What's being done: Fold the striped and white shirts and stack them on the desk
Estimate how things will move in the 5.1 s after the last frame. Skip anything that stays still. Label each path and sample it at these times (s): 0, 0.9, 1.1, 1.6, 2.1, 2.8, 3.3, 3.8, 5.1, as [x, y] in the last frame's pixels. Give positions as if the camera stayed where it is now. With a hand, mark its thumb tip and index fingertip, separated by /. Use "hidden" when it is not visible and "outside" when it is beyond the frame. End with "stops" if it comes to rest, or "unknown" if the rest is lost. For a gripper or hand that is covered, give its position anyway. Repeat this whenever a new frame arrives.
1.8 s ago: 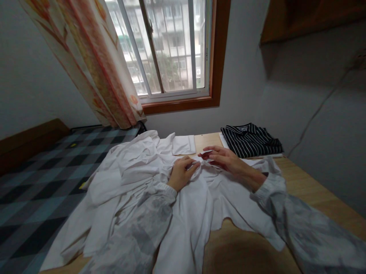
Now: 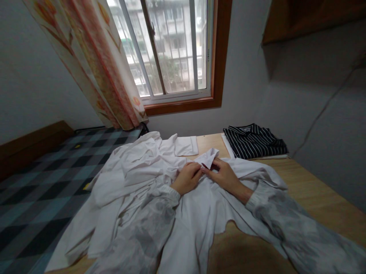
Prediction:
left hand: [204, 170]/[201, 177] [204, 170]/[200, 177] [204, 167]/[199, 177] [204, 167]/[204, 172] [203, 167]/[203, 171] [204, 170]/[204, 169] [204, 169]/[203, 168] [204, 168]/[203, 167] [196, 157]/[194, 154]
right hand: [203, 168]/[204, 168] [204, 167]/[203, 167] [204, 169]/[202, 167] [204, 169]/[203, 169] [205, 169]/[207, 171] [206, 171]/[206, 172] [205, 171]/[205, 171] [207, 172]/[205, 171] [213, 164]/[211, 165]

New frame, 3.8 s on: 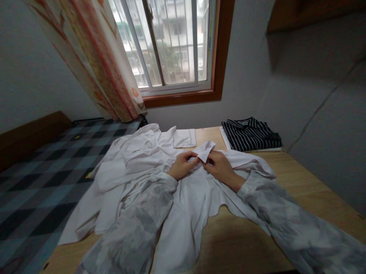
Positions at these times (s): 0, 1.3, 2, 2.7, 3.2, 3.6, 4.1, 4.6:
left hand: [201, 159]/[200, 159] [193, 149]/[192, 146] [185, 150]/[186, 145] [194, 163]/[195, 159] [200, 164]/[198, 162] [204, 164]/[200, 163] [206, 162]/[203, 162] [204, 160]/[202, 161]
right hand: [204, 162]/[202, 162] [209, 156]/[208, 157] [213, 158]/[214, 162] [201, 155]/[205, 157] [198, 159]/[200, 161] [199, 159]/[200, 161] [202, 158]/[202, 159] [203, 157]/[203, 158]

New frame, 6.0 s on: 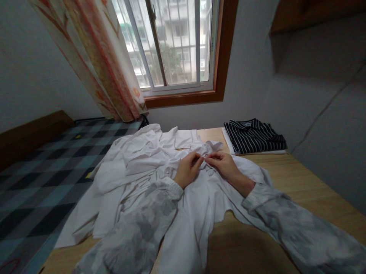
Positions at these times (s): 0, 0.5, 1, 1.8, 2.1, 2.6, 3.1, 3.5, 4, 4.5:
white button-up shirt: [209, 187] [209, 187] [207, 189] [201, 189] [197, 189] [191, 190] [190, 187] [191, 186] [192, 182] [195, 174]
left hand: [204, 159]/[203, 162] [185, 151]/[182, 145] [178, 159]/[176, 160] [169, 139]/[165, 138] [166, 144]/[159, 141] [151, 145]/[150, 142] [149, 142]/[153, 138] [147, 145]/[150, 140] [141, 142]/[144, 139] [140, 139]/[144, 136]
right hand: [204, 159]/[206, 159] [230, 146]/[225, 139] [226, 163]/[227, 164] [209, 151]/[209, 147] [200, 158]/[196, 148] [202, 137]/[203, 141] [206, 159]/[205, 157] [215, 127]/[218, 133] [228, 156]/[233, 154] unknown

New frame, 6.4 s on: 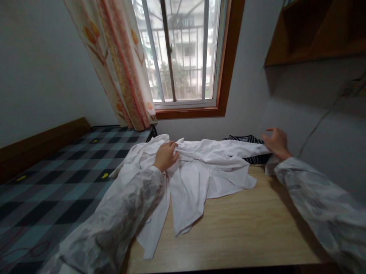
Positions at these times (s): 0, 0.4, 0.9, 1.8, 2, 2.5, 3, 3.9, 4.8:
white button-up shirt: [201, 170] [202, 171] [204, 173] [205, 177] stops
left hand: [178, 154]/[179, 148] [196, 167]/[193, 167] [199, 178]/[199, 179] [199, 169]/[199, 171] [201, 172]/[200, 173] [204, 175]/[203, 176] [201, 171]/[200, 171] [201, 169]/[201, 170] [201, 167]/[200, 169]

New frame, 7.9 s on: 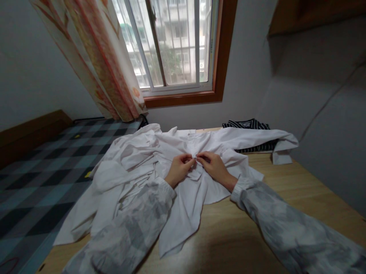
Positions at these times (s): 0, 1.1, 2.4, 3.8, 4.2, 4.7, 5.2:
white button-up shirt: [200, 173] [200, 172] [197, 153] [202, 152] stops
left hand: [198, 160]/[194, 161] [195, 160]/[196, 159] [153, 115]/[150, 120] [195, 158]/[197, 158] [199, 161]/[199, 162] [200, 160]/[198, 159] [198, 159]/[198, 159]
right hand: [198, 159]/[195, 159] [198, 159]/[197, 161] [249, 104]/[247, 106] [212, 144]/[213, 146] [204, 156]/[205, 155] [205, 156]/[204, 156] [202, 160]/[199, 160]

